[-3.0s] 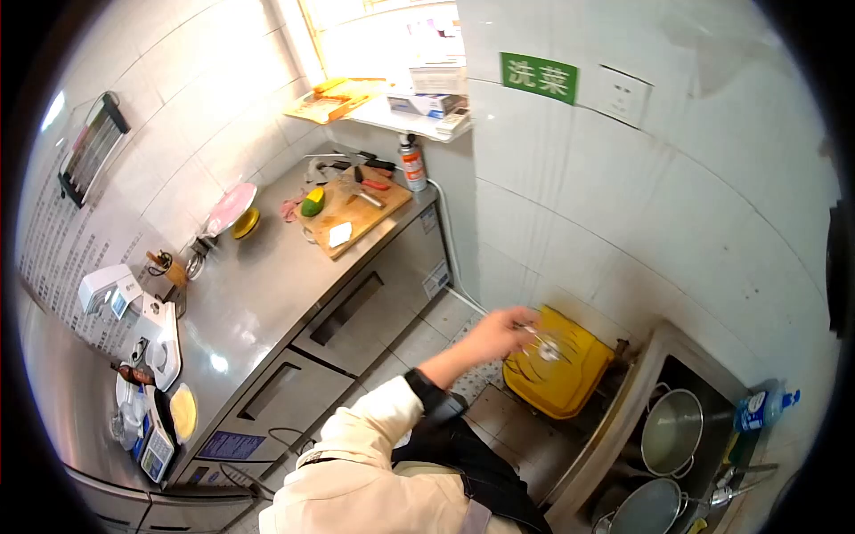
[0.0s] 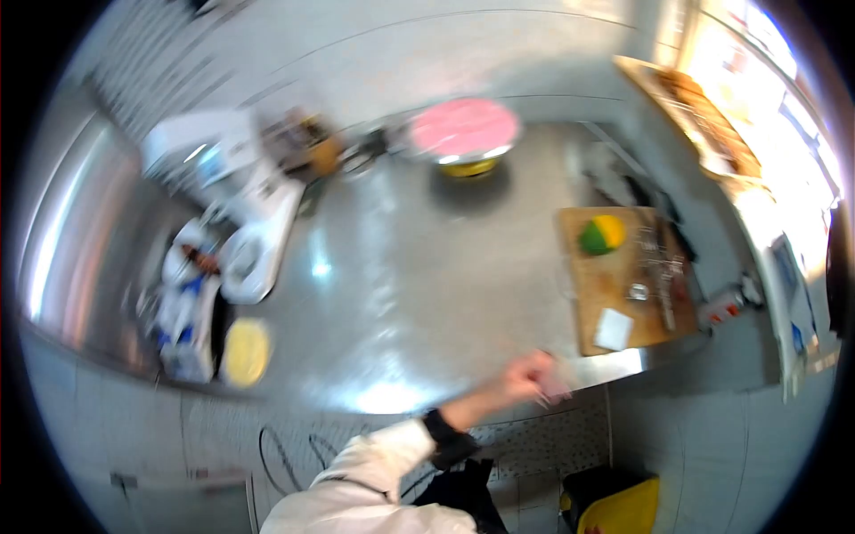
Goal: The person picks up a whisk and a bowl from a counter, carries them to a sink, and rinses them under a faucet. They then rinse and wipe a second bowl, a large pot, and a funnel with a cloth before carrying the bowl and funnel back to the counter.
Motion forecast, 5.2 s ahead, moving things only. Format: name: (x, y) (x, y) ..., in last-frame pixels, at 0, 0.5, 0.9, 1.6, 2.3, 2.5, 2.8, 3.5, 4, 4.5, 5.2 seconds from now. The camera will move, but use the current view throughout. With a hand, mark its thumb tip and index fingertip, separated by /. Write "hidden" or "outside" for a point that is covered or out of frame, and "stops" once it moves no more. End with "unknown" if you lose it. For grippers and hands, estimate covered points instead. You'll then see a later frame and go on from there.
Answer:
pink-grey dishcloth: (553, 384) outside hidden hidden hidden hidden hidden hidden hidden hidden hidden
left hand: (547, 413)/(556, 404) outside outside outside outside outside outside outside outside outside unknown
right hand: (598, 525)/(600, 515) outside unknown

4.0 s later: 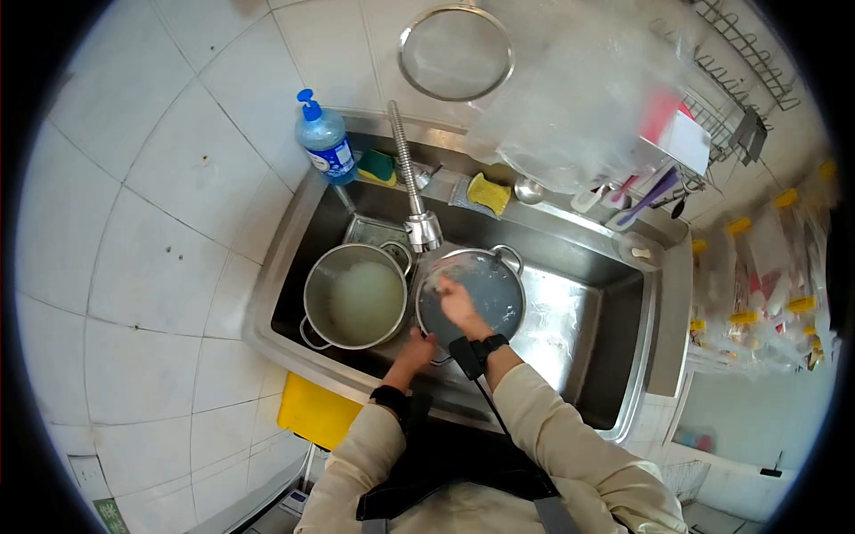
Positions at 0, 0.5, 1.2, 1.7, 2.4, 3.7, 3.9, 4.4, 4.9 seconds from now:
pink-grey dishcloth: (434, 284) (478, 345) (494, 298) stops
small steel ladle: hidden hidden hidden (492, 295) (448, 303) (459, 312) (460, 299) (447, 298) (447, 313)
left hand: (432, 331)/(418, 330) (437, 332)/(436, 328) (415, 343)/(423, 340) (447, 323)/(460, 323) (400, 267)/(414, 269) (434, 289)/(427, 283) (426, 277)/(428, 269) (436, 288)/(439, 275) (466, 312)/(478, 309)
right hand: (446, 289)/(440, 276) (495, 348)/(484, 339) (517, 290)/(519, 286) (543, 348)/(547, 346) (505, 329)/(500, 322) (532, 324)/(514, 304) (536, 314)/(519, 293) (509, 336)/(500, 313) (498, 359)/(491, 339)

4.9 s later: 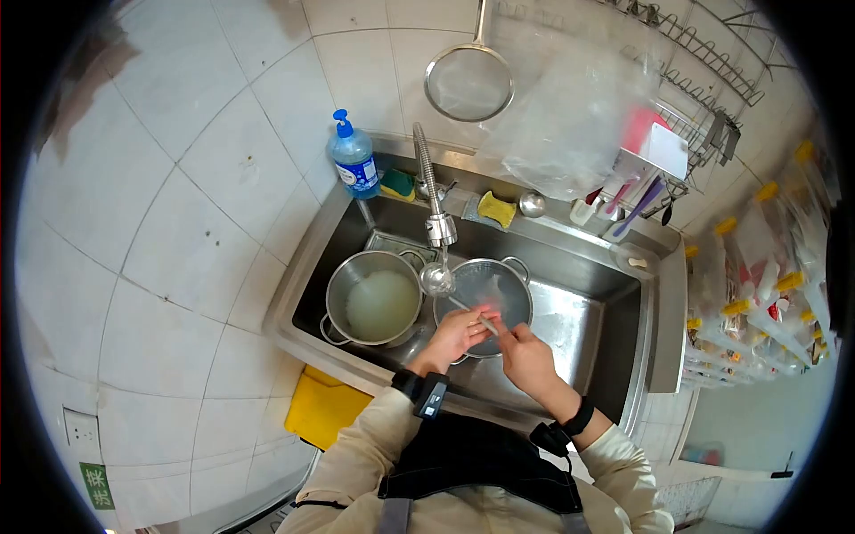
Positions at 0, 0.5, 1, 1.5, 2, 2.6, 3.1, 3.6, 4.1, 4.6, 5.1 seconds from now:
small steel ladle: (460, 303) (444, 316) (450, 311) (505, 303) (573, 290) (567, 246) (549, 217) (557, 234) (542, 214) (541, 219) (551, 210)
clear plastic sheet: (568, 113) (568, 113) (568, 113) (568, 113) (568, 113) (569, 94) (554, 80) (551, 81) (551, 84) (539, 86) (518, 94)
left hand: (476, 304)/(487, 303) (447, 320)/(458, 327) (454, 324)/(461, 335) (454, 327)/(454, 324) (520, 289)/(516, 286) (556, 177)/(583, 171) (526, 169)/(534, 155) (541, 155)/(575, 145) (536, 149)/(554, 141) (525, 145)/(536, 135) (513, 140)/(517, 132)
right hand: (505, 342)/(499, 325) (447, 292)/(454, 281) (459, 266)/(468, 291) (483, 316)/(472, 297) (537, 293)/(534, 278) (571, 205)/(564, 211) (560, 164)/(560, 154) (551, 193)/(548, 170) (563, 169)/(572, 157) (550, 162)/(549, 153) (562, 145)/(560, 146)

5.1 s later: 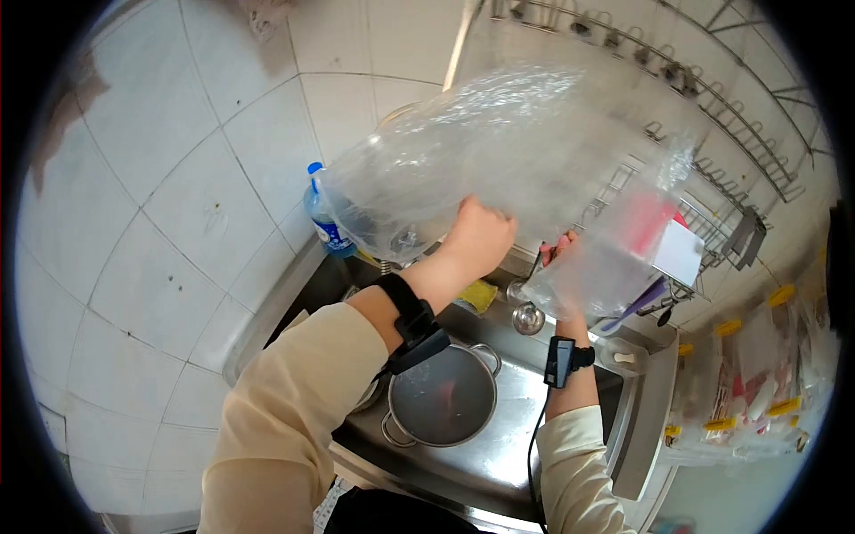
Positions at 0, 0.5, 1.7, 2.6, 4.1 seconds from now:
pink-grey dishcloth: (448, 395) (448, 395) hidden (475, 415) (508, 443)
small steel ladle: (532, 307) (528, 313) (518, 292) stops
large two-handled steel pot: (442, 395) (442, 395) (442, 395) (441, 396) (458, 402)
clear plastic sheet: (508, 174) (495, 177) (559, 231) stops
left hand: (492, 233)/(498, 224) (486, 229)/(488, 222) (349, 441)/(354, 436) (410, 446)/(410, 436) (426, 420)/(407, 409)
right hand: (556, 235)/(553, 236) (558, 235)/(553, 230) (429, 428)/(435, 428) (516, 406)/(506, 397) (519, 410)/(513, 416)

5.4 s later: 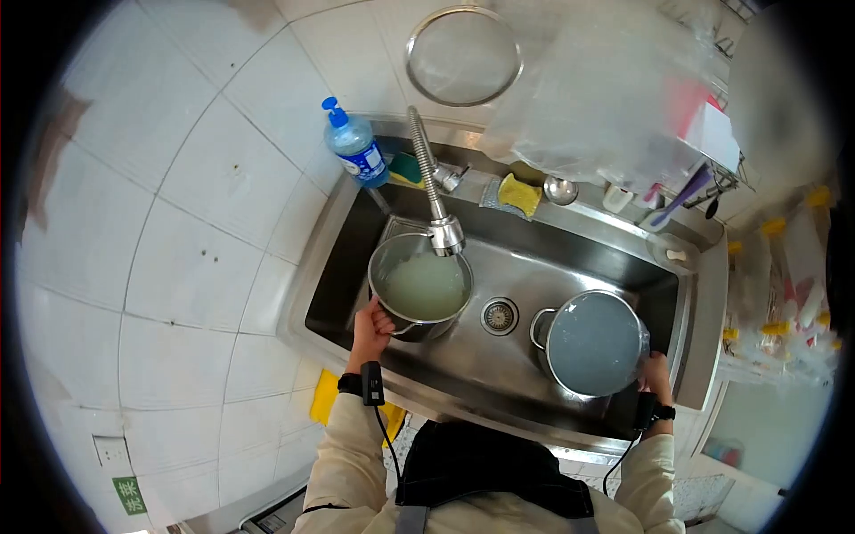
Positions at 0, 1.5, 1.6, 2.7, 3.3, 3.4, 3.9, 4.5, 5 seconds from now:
pink-grey dishcloth: (643, 360) hidden hidden hidden hidden hidden (637, 375) stops
steel mixer bowl with two handles: (421, 283) (320, 270) (327, 268) (439, 306) (401, 308) (396, 305) stops
left hand: (377, 294)/(372, 308) (371, 272)/(374, 269) (369, 275)/(370, 272) (387, 299)/(383, 310) (342, 296)/(354, 307) (339, 299)/(349, 308) (384, 314)/(382, 304) (545, 356)/(538, 341) (518, 314)/(522, 327)
right hand: (644, 351)/(641, 358) (365, 340)/(378, 342) (368, 340)/(381, 342) (453, 355)/(469, 348) (547, 375)/(550, 370) (573, 375)/(574, 372) (646, 342)/(655, 339) (628, 354)/(634, 357) (639, 349)/(630, 350)

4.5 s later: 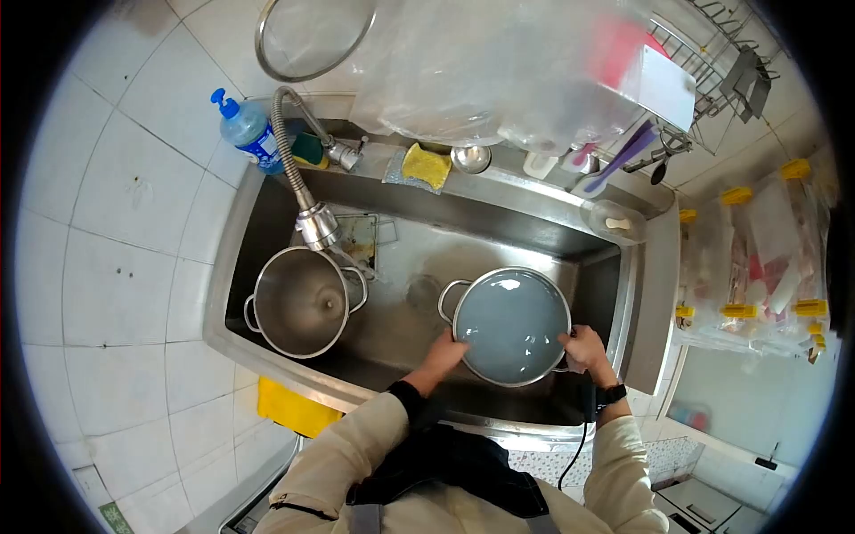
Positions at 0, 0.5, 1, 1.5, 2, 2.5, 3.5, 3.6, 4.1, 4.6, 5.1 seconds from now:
pink-grey dishcloth: (574, 360) (571, 363) (539, 318) (467, 291) (426, 287) (373, 285) (496, 334) (527, 341) (541, 358) hidden hidden
large two-handled steel pot: (512, 326) (507, 333) (430, 337) (367, 329) (356, 328) (337, 329) (373, 333) (403, 336) (472, 335) (486, 340) (452, 337)
small steel bowl: hidden hidden hidden hidden (374, 330) (366, 338) (394, 339) (412, 337) (466, 338) stops
left hand: (469, 340)/(462, 322) (433, 297)/(438, 311) (341, 352)/(349, 365) (314, 349)/(318, 359) (332, 347)/(335, 355) (350, 349)/(346, 356) (338, 328)/(352, 336) (339, 325)/(354, 336) (411, 327)/(415, 327) (396, 333)/(399, 330) (291, 368)/(302, 361)
right hand: (563, 335)/(572, 337) (575, 329)/(565, 330) (529, 273)/(528, 283) (454, 238)/(447, 250) (413, 216)/(403, 229) (355, 201)/(349, 217) (497, 272)/(486, 289) (535, 294)/(524, 316) (551, 328)/(545, 336) (564, 321)/(567, 314) (414, 248)/(408, 243)

